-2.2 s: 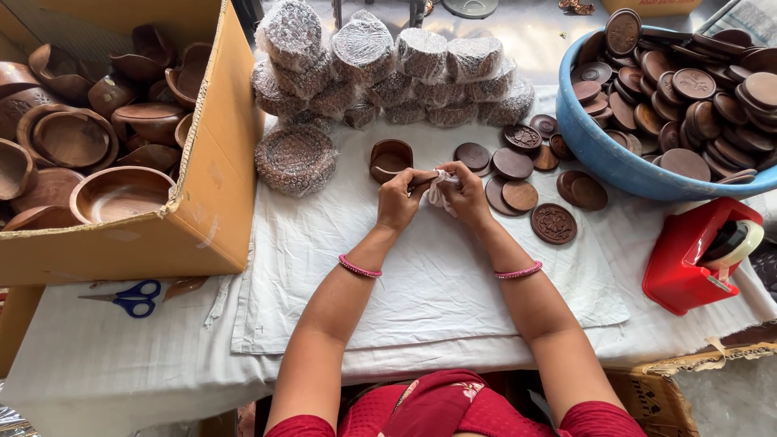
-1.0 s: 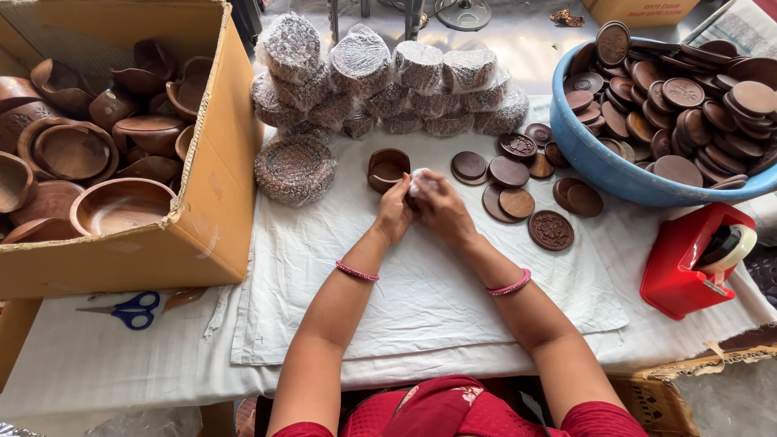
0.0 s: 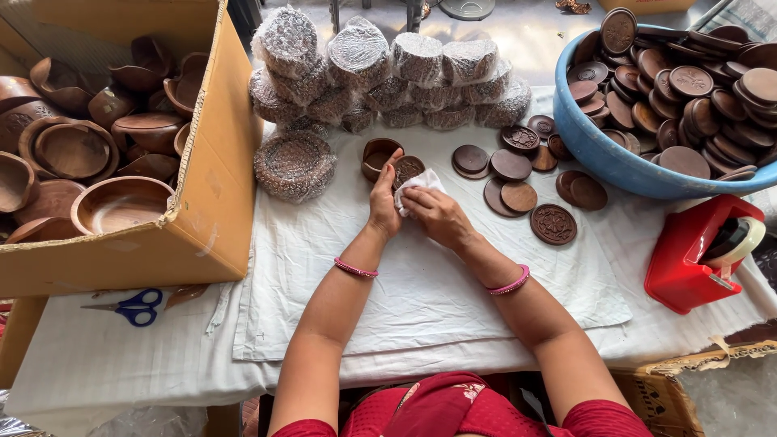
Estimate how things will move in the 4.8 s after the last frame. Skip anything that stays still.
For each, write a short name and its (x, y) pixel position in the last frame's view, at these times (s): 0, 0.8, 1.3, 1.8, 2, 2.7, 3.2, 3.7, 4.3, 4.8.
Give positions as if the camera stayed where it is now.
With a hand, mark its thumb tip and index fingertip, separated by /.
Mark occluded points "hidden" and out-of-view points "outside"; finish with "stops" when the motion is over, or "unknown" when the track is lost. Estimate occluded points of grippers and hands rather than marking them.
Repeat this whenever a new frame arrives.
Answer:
white wiping cloth: (416, 188) (442, 169) (419, 206) (409, 178) (423, 173) (400, 171) (410, 168) stops
carved round wooden coaster: (409, 171) (419, 185) (424, 176) (409, 167) (411, 175) (400, 181) (412, 169) (403, 182) hidden hidden
left hand: (387, 165)/(402, 151) (405, 166)/(428, 160) (400, 165)/(423, 157) (387, 162)/(404, 147) (393, 164)/(412, 151) (386, 163)/(404, 158) (403, 148)/(414, 152) (396, 159)/(409, 161) (367, 140)/(361, 133) (397, 153)/(395, 130)
right hand: (415, 211)/(404, 199) (434, 185)/(429, 170) (428, 200)/(423, 190) (421, 204)/(405, 188) (428, 193)/(420, 175) (410, 195)/(397, 176) (417, 191)/(406, 172) (417, 184)/(407, 171) (417, 182)/(411, 174) (418, 183)/(410, 176)

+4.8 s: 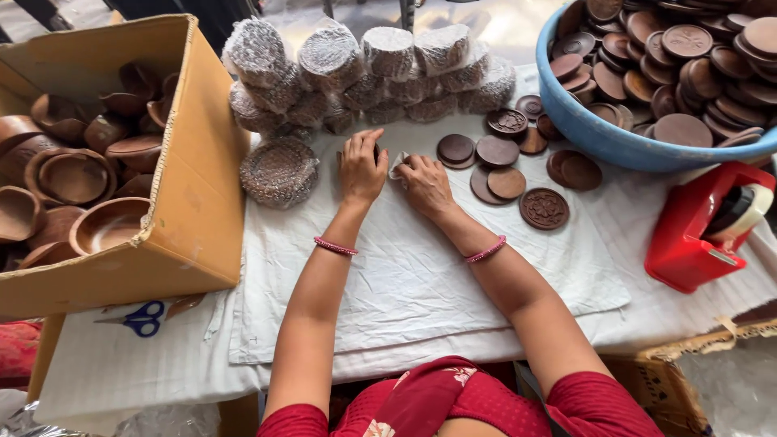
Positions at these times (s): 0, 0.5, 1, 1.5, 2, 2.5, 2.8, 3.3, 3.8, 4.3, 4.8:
white wiping cloth: (398, 168) (464, 143) (430, 154) (385, 160) (393, 172) (391, 168) (393, 161) (387, 186) (386, 189) (389, 187) (389, 178)
dark round wooden coaster: (455, 147) (461, 155) (418, 173) (409, 164) (396, 162) (399, 164) (395, 170) (388, 165) (384, 164) (392, 165) (395, 167)
left hand: (382, 150)/(378, 127) (414, 184)/(412, 177) (409, 167)/(419, 160) (395, 160)/(405, 154) (375, 155)/(393, 143) (373, 156)/(398, 145) (375, 156)/(399, 145) (371, 157)/(389, 146) (367, 156)/(384, 143) (381, 160)/(394, 145) (380, 159)/(399, 145)
right hand: (405, 178)/(397, 172) (435, 164)/(463, 133) (431, 162)/(436, 149) (400, 191)/(393, 170) (409, 195)/(397, 175) (409, 183)/(396, 167) (408, 181)/(395, 170) (402, 205)/(390, 194) (403, 206)/(394, 196) (409, 203)/(397, 194) (405, 196)/(392, 193)

